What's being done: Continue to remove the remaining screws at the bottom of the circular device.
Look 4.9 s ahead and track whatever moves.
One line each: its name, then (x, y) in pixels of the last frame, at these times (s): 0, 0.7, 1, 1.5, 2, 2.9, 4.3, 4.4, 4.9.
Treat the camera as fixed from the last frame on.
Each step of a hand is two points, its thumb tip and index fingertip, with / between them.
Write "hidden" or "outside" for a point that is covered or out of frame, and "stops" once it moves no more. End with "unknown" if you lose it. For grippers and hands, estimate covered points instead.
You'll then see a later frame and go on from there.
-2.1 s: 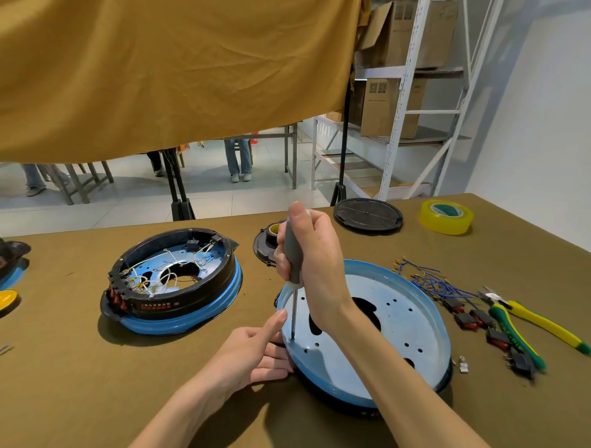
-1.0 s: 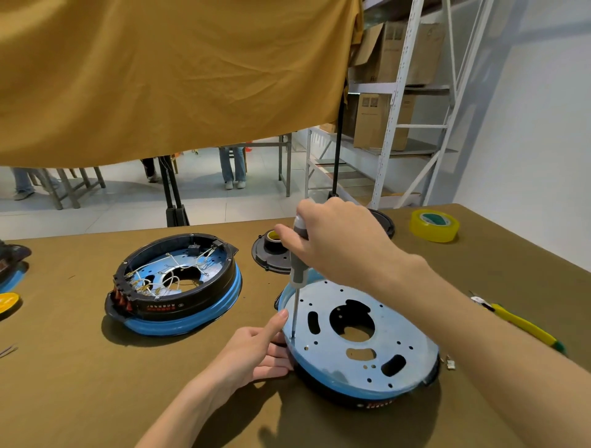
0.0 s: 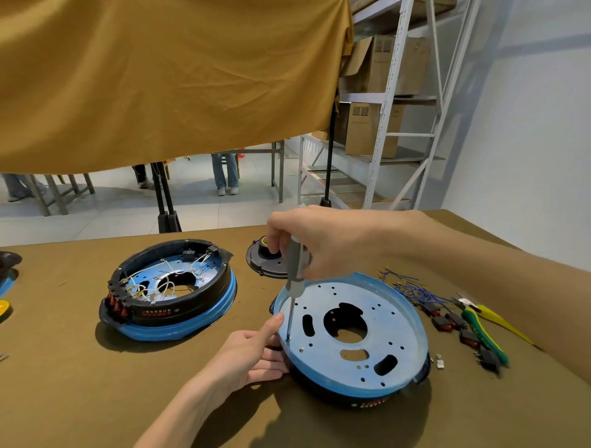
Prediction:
gray-handled screwdriver: (295, 280) (299, 285) (306, 286) (314, 284) (432, 282) hidden (437, 330) stops
blue perforated round chassis: (351, 333) (351, 333) (351, 333) (351, 333) (344, 327) (329, 320) (334, 320) stops
black plastic outer ring: (349, 400) (349, 400) (349, 400) (349, 400) (345, 395) (331, 384) (333, 389) stops
long silver screw: (288, 339) (288, 339) (288, 339) (288, 339) (288, 339) (288, 339) hidden hidden (326, 290)
left hand: (288, 316)/(283, 338) (288, 317)/(282, 338) (287, 317)/(284, 340) (287, 317)/(284, 338) (283, 315)/(279, 342) (274, 318)/(272, 342) stops
right hand: (299, 276)/(279, 251) (279, 265)/(295, 252) (279, 273)/(303, 246) (298, 277)/(321, 262) (437, 279)/(443, 284) (346, 291)/(339, 292) (278, 337)/(279, 338) (278, 336)/(280, 338) (333, 277)/(329, 283)

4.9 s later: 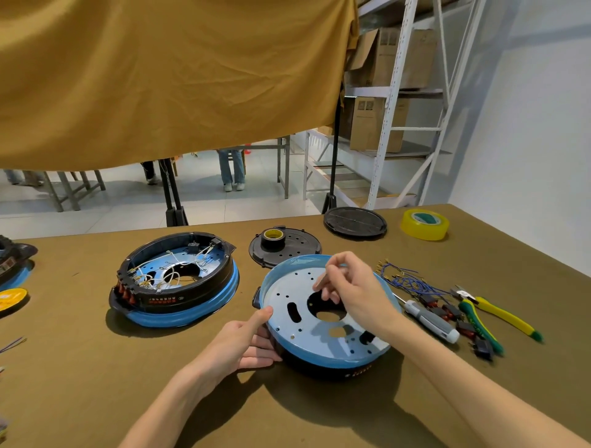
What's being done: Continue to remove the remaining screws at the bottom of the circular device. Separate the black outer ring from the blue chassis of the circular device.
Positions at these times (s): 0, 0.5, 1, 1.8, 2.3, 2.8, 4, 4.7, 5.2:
blue perforated round chassis: (327, 310) (327, 310) (327, 310) (319, 302) (326, 296) (350, 285) (337, 278) (318, 290) (321, 298)
black plastic outer ring: (325, 372) (325, 372) (325, 372) (320, 363) (327, 348) (326, 341) (222, 230) (271, 249) (331, 305)
long silver screw: (320, 278) (425, 343) (423, 345) (429, 349) (433, 352) hidden hidden hidden hidden
left hand: (275, 310)/(274, 332) (270, 311)/(270, 332) (271, 312)/(269, 332) (273, 309)/(272, 339) (273, 337)/(279, 338) (287, 333)/(289, 348) (201, 277)/(190, 270) (247, 302)/(239, 277) (298, 353)/(301, 312)
right hand: (329, 267)/(325, 273) (410, 316)/(407, 320) (425, 329)/(417, 335) (309, 329)/(310, 297) (295, 357)/(298, 314) (319, 341)/(323, 302) (345, 305)/(346, 300) (368, 276)/(362, 294) (356, 287)/(355, 294)

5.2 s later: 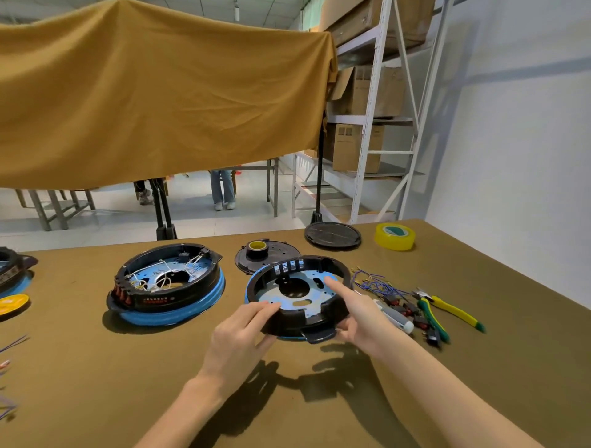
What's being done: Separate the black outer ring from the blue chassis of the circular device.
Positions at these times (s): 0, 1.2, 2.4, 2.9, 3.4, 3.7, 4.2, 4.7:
black plastic outer ring: (300, 297) (315, 297) (332, 273) (314, 315) (299, 337) stops
small metal screw: hidden hidden (292, 356) (285, 360) (276, 365) (333, 354) (399, 338) hidden
left hand: (273, 341)/(275, 304) (281, 314)/(285, 293) (299, 343)/(293, 331) (251, 342)/(257, 339) (305, 350)/(304, 335) (334, 359)/(331, 332) (292, 341)/(292, 339) (264, 346)/(242, 310)
right hand: (321, 283)/(322, 291) (351, 307)/(345, 294) (359, 304)/(361, 310) (340, 318)/(343, 340) (329, 325)/(330, 327) (333, 354)/(328, 357) (401, 333)/(397, 334) (339, 331)/(346, 321)

